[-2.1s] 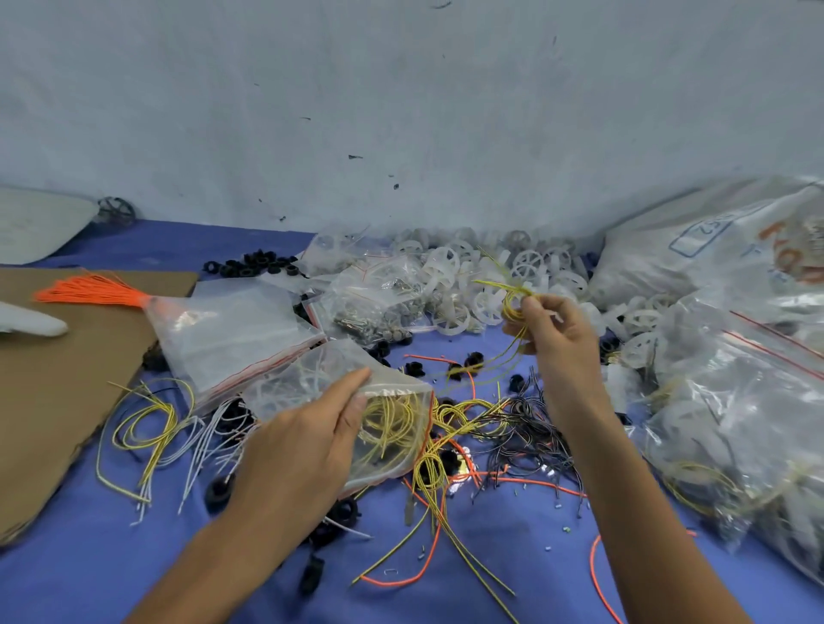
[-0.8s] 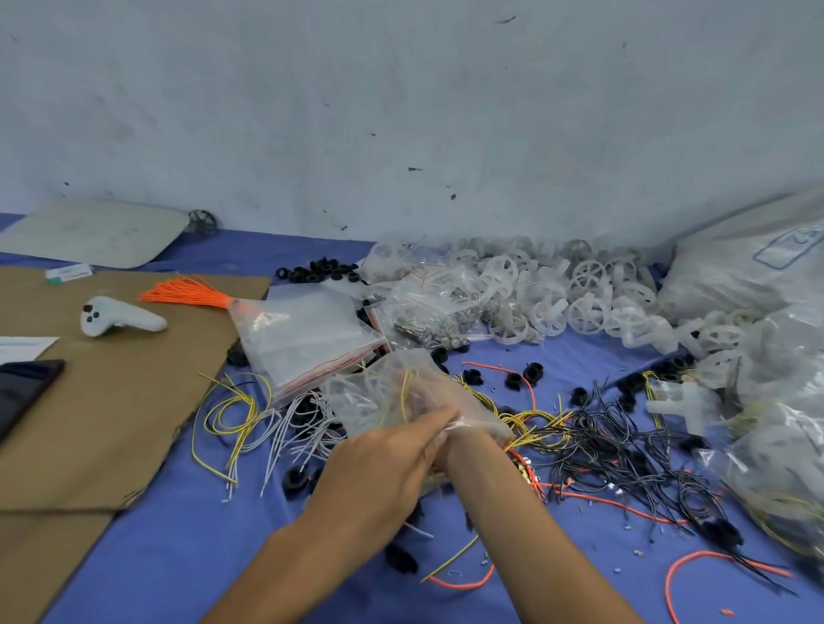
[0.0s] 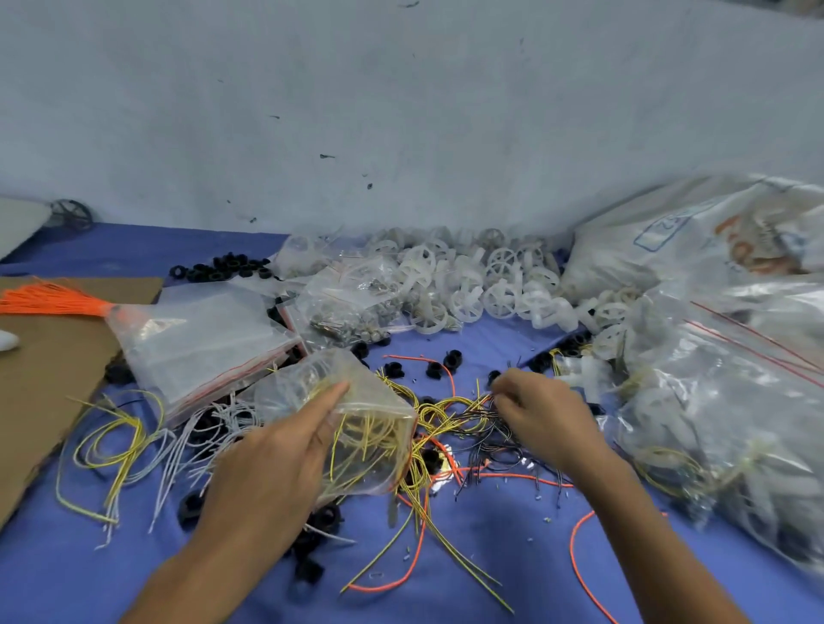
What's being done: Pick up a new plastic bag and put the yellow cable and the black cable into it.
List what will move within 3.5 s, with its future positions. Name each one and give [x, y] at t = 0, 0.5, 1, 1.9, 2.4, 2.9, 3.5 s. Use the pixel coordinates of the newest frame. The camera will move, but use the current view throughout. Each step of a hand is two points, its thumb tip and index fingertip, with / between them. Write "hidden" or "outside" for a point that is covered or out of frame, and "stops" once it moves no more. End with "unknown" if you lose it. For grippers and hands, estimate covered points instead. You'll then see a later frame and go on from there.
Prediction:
clear zip bag with red seal: [337, 422] [338, 423] [337, 423] [341, 428] [321, 411] [311, 393] [325, 419]
coiled yellow cable: [360, 435] [361, 443] [360, 446] [371, 438] [327, 402] [344, 416] [365, 435]
thin black cable: hidden [528, 391] [549, 361] [546, 378] [388, 432] hidden hidden
left hand: [338, 421]/[356, 377] [340, 431]/[358, 384] [344, 432]/[362, 387] [358, 420]/[369, 381] [381, 429]/[391, 384] [346, 408]/[364, 365] [340, 420]/[359, 373]
right hand: [503, 392]/[493, 393] [522, 404]/[540, 400] [556, 367]/[550, 357] [552, 383]/[547, 392] [370, 441]/[362, 450] [332, 423]/[315, 420] [492, 373]/[489, 357]

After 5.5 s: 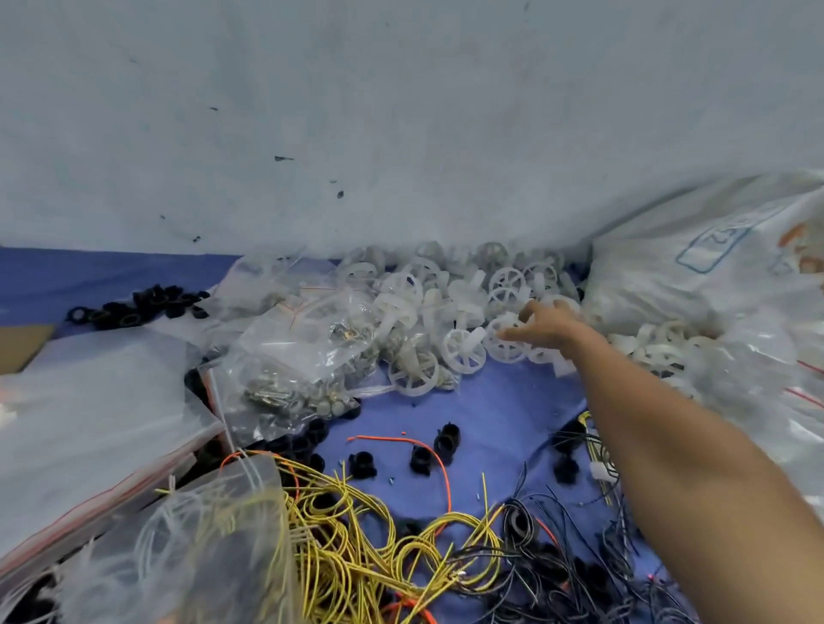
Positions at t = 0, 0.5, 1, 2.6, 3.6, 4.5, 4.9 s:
white plastic wheel part: hidden hidden hidden outside [476, 575] outside outside

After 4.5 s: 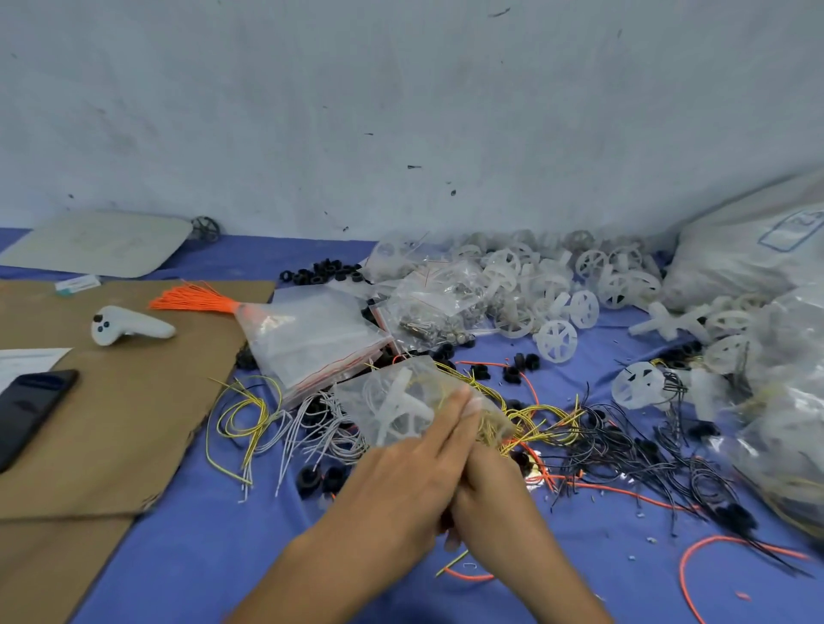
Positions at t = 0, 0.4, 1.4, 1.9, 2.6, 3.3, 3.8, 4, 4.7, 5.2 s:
clear zip bag with red seal: [412, 405] [398, 405] hidden hidden [414, 408] [401, 404] [410, 430] [415, 389] [458, 489] [452, 511]
thin black cable: hidden hidden hidden hidden hidden hidden hidden hidden [473, 558] [464, 587]
white plastic wheel part: [397, 401] [379, 401] hidden hidden [396, 384] [380, 391] [393, 409] [402, 429] [449, 539] [438, 547]
white plastic wheel part: [457, 389] [407, 392] hidden hidden hidden hidden hidden hidden hidden hidden
small bag of metal hardware: hidden hidden [456, 300] [483, 334] [568, 445] [429, 412] hidden hidden hidden hidden
right hand: [451, 465]/[430, 470] [446, 497]/[448, 457] unknown

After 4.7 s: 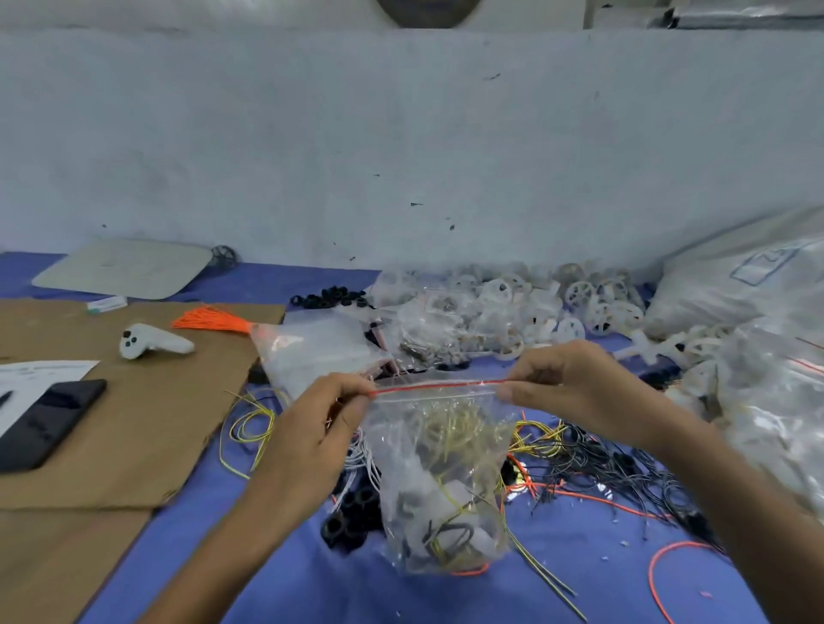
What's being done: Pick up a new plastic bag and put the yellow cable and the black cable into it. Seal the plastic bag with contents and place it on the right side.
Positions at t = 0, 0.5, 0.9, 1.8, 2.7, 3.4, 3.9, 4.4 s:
clear zip bag with red seal: [440, 473] [432, 485] [430, 491] [425, 487] [420, 482] hidden hidden [778, 383]
coiled yellow cable: [453, 437] hidden hidden hidden [438, 447] hidden hidden hidden
thin black cable: [451, 530] [440, 545] [431, 546] [429, 536] [435, 538] hidden hidden hidden
white plastic wheel part: [431, 515] [420, 514] [416, 509] [413, 506] [410, 510] hidden hidden hidden
left hand: [366, 401]/[378, 398] [371, 398]/[351, 367] [365, 405]/[345, 383] [357, 412]/[340, 384] [345, 415]/[326, 392] unknown
right hand: [500, 390]/[504, 396] [379, 408]/[383, 374] [365, 404]/[379, 403] [412, 409]/[419, 412] [486, 411]/[489, 406] unknown

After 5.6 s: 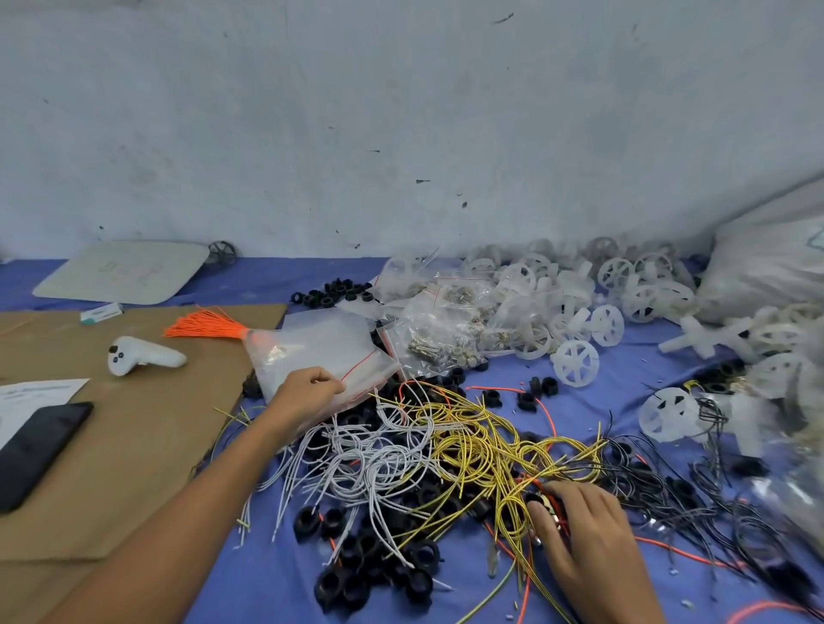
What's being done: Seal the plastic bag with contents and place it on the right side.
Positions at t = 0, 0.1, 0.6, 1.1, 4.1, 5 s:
clear zip bag with red seal: [322, 354] [320, 353] [323, 358] [323, 372] hidden [430, 412]
left hand: [342, 387]/[341, 393] [334, 391]/[338, 395] [347, 386]/[339, 398] [365, 425]/[363, 430] unknown

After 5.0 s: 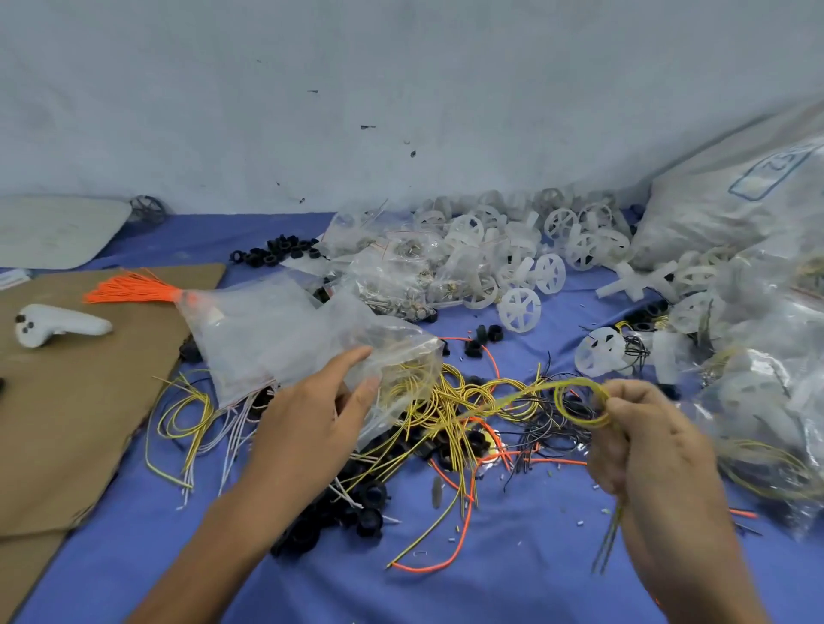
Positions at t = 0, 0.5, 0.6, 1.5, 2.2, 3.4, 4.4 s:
clear zip bag with red seal: [367, 360] [370, 388] [375, 393] [376, 398] [373, 386] [361, 406] [371, 404]
coiled yellow cable: [582, 404] [390, 391] [372, 380] [389, 402] [338, 371] [323, 371] [336, 373]
coiled yellow cable: hidden hidden hidden [477, 396] [429, 437] [397, 418] [408, 417]
left hand: [375, 378]/[371, 347] [389, 435]/[408, 391] [392, 436]/[413, 395] [359, 388]/[370, 356] [398, 410]/[406, 374] [345, 402]/[358, 375] [361, 408]/[376, 379]
right hand: [601, 405]/[594, 414] [372, 421]/[367, 407] [384, 388]/[365, 405] [494, 391]/[490, 381] [443, 423]/[418, 420] [524, 409]/[502, 368] [623, 275]/[626, 276]

